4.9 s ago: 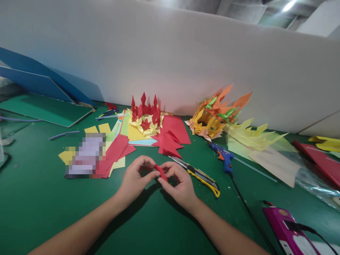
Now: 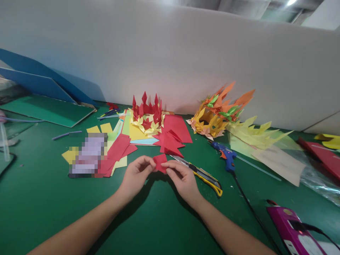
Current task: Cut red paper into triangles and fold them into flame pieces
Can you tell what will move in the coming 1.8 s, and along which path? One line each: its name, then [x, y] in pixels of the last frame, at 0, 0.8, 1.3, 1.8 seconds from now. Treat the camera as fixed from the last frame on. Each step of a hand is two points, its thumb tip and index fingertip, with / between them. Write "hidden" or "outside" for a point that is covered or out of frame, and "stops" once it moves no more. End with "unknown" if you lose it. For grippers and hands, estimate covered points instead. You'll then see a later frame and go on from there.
left hand: [158, 165]/[154, 164] [161, 166]/[161, 163] [160, 168]/[162, 165] [165, 173]/[167, 165]
right hand: [168, 169]/[161, 168] [161, 174]/[158, 173] [163, 172]/[161, 175] [167, 168]/[168, 173]

